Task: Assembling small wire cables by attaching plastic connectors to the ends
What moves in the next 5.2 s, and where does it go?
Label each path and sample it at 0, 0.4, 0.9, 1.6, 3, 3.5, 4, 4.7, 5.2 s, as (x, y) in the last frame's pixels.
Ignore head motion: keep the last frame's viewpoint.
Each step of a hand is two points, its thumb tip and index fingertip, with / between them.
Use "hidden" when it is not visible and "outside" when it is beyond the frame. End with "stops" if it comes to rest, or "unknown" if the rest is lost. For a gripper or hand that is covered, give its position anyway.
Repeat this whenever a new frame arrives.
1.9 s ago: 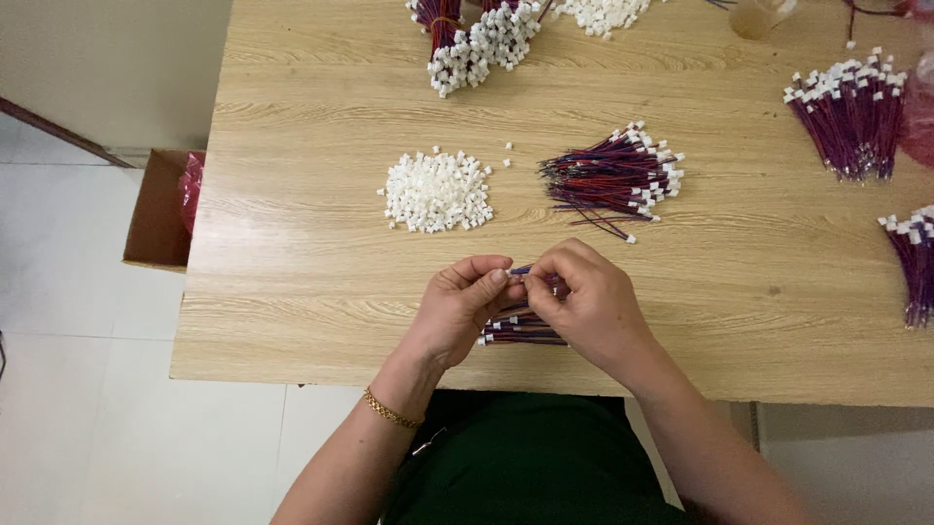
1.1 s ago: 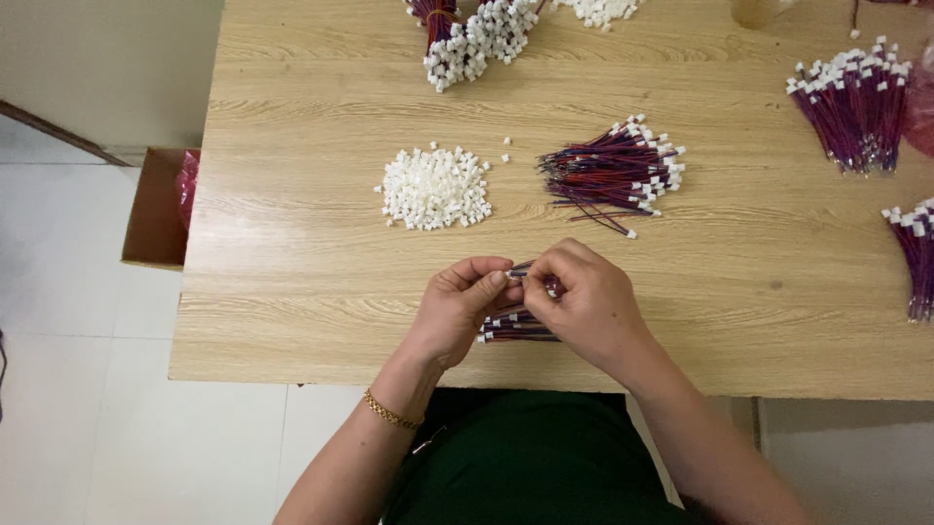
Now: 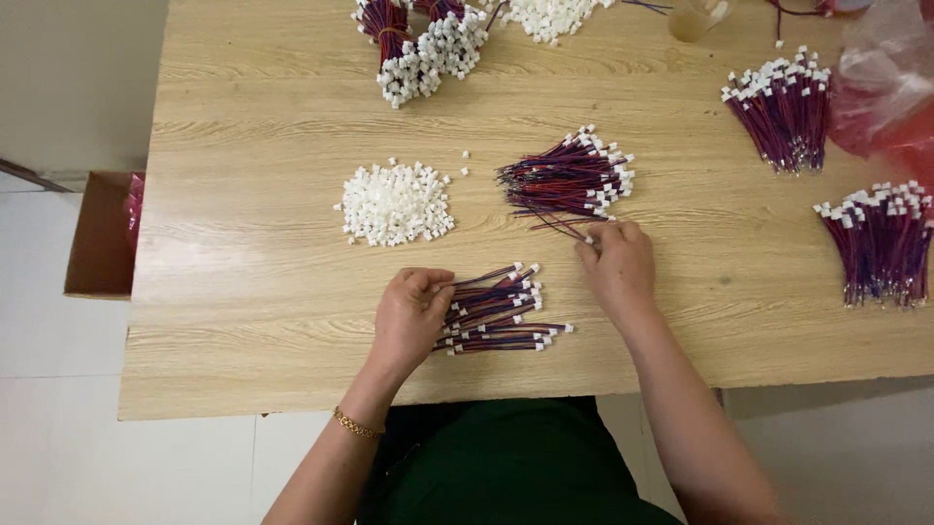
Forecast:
red and blue wire cable: (559, 226) (568, 215) (502, 282) (521, 269) (490, 275) (534, 257) (552, 236) (508, 280) (501, 290)
small white plastic connector: (466, 153) (466, 153) (466, 153) (466, 153) (466, 153) (466, 153) (465, 199) (465, 276) (464, 289)
left hand: (447, 290)/(450, 278) (467, 275)/(465, 249) (507, 286)/(512, 278) (465, 287)/(475, 287) (474, 286)/(473, 287) (459, 198)/(451, 190) (471, 165)/(460, 159) (455, 268)/(462, 268) (450, 280)/(462, 277)
right hand: (580, 245)/(592, 234) (590, 239)/(592, 228) (527, 287)/(526, 261) (576, 262)/(574, 235) (498, 284)/(496, 266) (511, 258)/(514, 261) (535, 236)/(532, 237) (492, 289)/(495, 289) (482, 303)/(488, 305)

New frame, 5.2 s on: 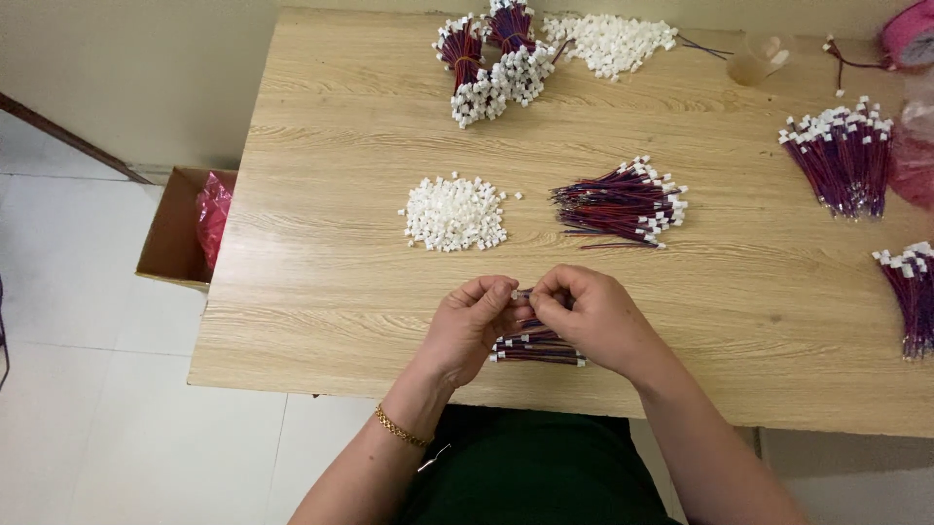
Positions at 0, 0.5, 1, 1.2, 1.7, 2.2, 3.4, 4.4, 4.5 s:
red and blue wire cable: (552, 298) (550, 299) (547, 299) (546, 297) (543, 294) (543, 294) (529, 287) hidden hidden
red and blue wire cable: (620, 246) (620, 246) (620, 246) (620, 246) (620, 246) (620, 246) (625, 245) (547, 279) (548, 279)
left hand: (503, 284)/(514, 284) (507, 285)/(514, 286) (515, 295)/(517, 293) (510, 287)/(514, 290) (503, 279)/(509, 274) (503, 283)/(507, 278) (502, 292)/(504, 283) (525, 283)/(532, 285) (525, 285)/(531, 285)
right hand: (534, 307)/(539, 310) (531, 307)/(537, 306) (526, 308)/(534, 310) (527, 301)/(527, 302) (528, 299)/(537, 301) (529, 296)/(541, 302) (661, 265)/(669, 259) (583, 279)/(585, 244) (585, 277)/(585, 243)

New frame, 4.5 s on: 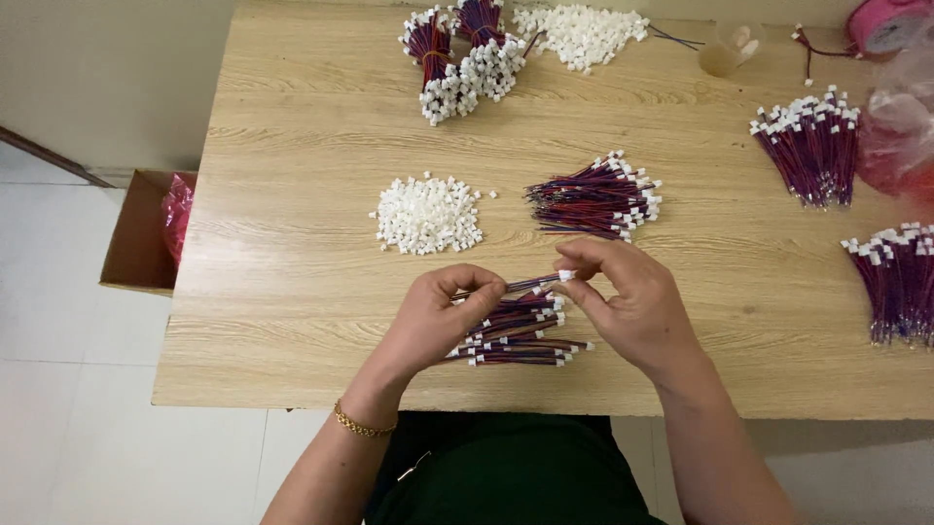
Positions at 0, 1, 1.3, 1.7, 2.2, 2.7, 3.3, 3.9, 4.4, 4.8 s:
red and blue wire cable: (522, 284) (534, 282) (540, 276) (512, 293) (512, 287) (511, 276) (559, 255) (570, 250) (540, 289) (540, 294)
small white plastic connector: (493, 194) (493, 194) (493, 194) (493, 194) (493, 194) (493, 194) (495, 189) (496, 234) (496, 279) (499, 287)
left hand: (500, 291)/(506, 289) (486, 297)/(490, 296) (488, 289)/(490, 291) (511, 302)/(506, 307) (500, 286)/(503, 286) (496, 278)/(497, 281) (493, 206)/(493, 189) (512, 213)/(514, 204) (483, 278)/(491, 268) (492, 283)/(500, 275)
right hand: (560, 281)/(559, 248) (582, 280)/(583, 239) (589, 284)/(583, 245) (522, 297)/(523, 295) (527, 289)/(530, 292) (525, 278)/(520, 266) (541, 255)/(543, 260) (549, 246)/(552, 250) (522, 287)/(525, 294) (520, 300)/(523, 305)

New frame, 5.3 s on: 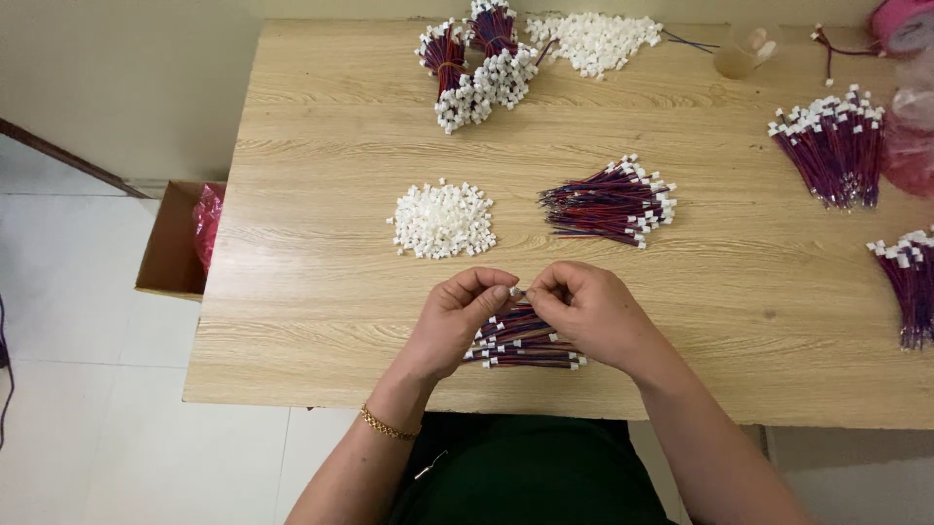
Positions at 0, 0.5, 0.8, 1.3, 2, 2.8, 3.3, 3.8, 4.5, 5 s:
red and blue wire cable: (552, 296) (546, 297) (544, 297) (536, 291) (536, 292) (538, 292) (520, 290) (515, 289) hidden hidden
red and blue wire cable: hidden hidden hidden hidden hidden (597, 235) (597, 235) (597, 235) (607, 243) (491, 299)
left hand: (505, 289)/(513, 280) (511, 293)/(517, 286) (511, 290)/(517, 283) (496, 282)/(504, 274) (498, 287)/(504, 278) (502, 286)/(507, 278) (500, 293)/(504, 285) (482, 296)/(486, 284) (533, 375)/(534, 295) (519, 298)/(524, 291)
right hand: (533, 303)/(538, 308) (525, 295)/(534, 306) (525, 293)/(527, 300) (518, 301)/(521, 297) (521, 289)/(531, 293) (524, 285)/(532, 292) (536, 285)/(541, 280) (632, 260)/(642, 251) (641, 249)/(650, 239) (523, 313)/(537, 254)

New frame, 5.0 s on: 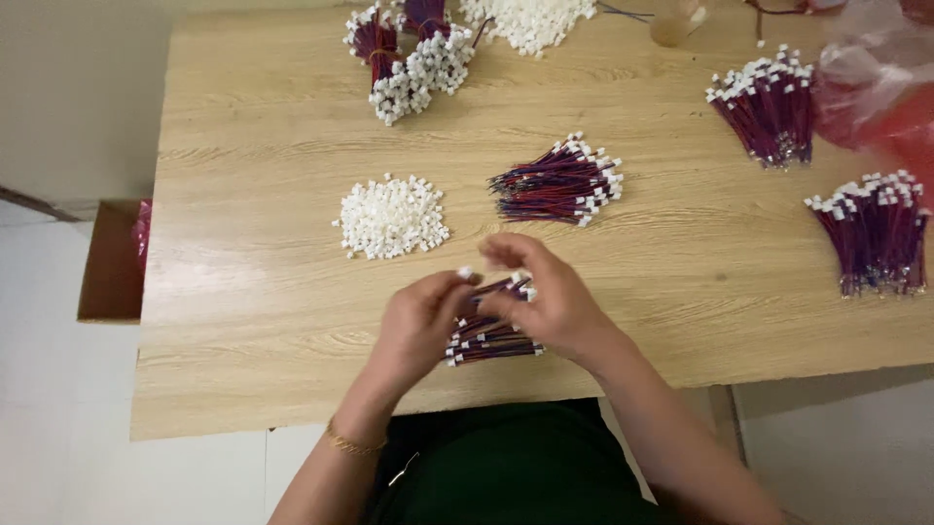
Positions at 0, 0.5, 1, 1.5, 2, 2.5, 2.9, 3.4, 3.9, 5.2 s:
red and blue wire cable: (447, 295) (403, 286) (444, 292) (481, 297) (505, 289) (483, 310) (483, 300) (482, 305) (472, 267) (513, 275)
bunch of cables with white connectors: (489, 327) (547, 324) (708, 248) stops
left hand: (474, 291)/(479, 283) (410, 285)/(430, 285) (456, 295)/(463, 294) (482, 304)/(487, 304) (459, 313)/(465, 318) (473, 313)/(474, 315) (469, 305)/(472, 306) (468, 307)/(468, 321) (459, 268)/(457, 265) (447, 247)/(442, 243)
right hand: (476, 307)/(484, 245) (526, 336)/(518, 311) (681, 233)/(703, 218) (487, 296)/(487, 286) (547, 264)/(548, 252) (489, 310)/(486, 307) (494, 299)/(493, 302) (492, 307)/(492, 309) (477, 266)/(479, 269) (496, 275)/(496, 279)

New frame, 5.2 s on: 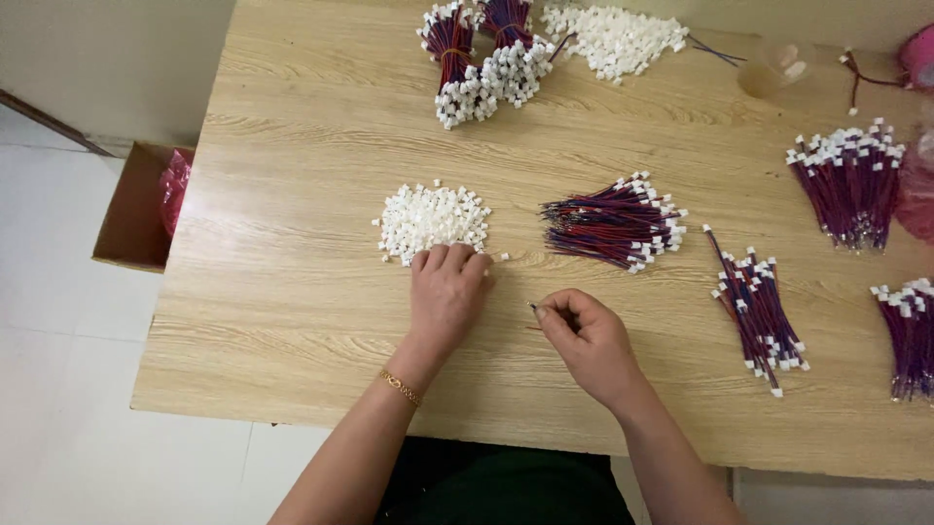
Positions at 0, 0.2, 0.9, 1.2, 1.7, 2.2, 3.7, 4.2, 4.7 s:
red and blue wire cable: (558, 318) (560, 321) (551, 333) (544, 338) (544, 340) (545, 342) (539, 325) (538, 324) (524, 325)
small white plastic connector: (504, 257) (503, 268) (501, 312) (508, 328) (508, 325) (511, 334) (508, 318) stops
left hand: (489, 271)/(485, 267) (509, 265)/(509, 253) (493, 306)/(502, 299) (497, 315)/(511, 313) (496, 319)/(508, 313) (506, 328)/(512, 320) (499, 315)/(507, 307) (496, 318)/(504, 308) (492, 319)/(498, 311)
right hand: (541, 315)/(539, 319) (545, 320)/(542, 321) (531, 332)/(532, 332) (524, 335)/(529, 340) (525, 336)/(531, 343) (526, 339)/(530, 345) (528, 329)/(536, 336) (529, 323)/(530, 336) (509, 325)/(517, 326)

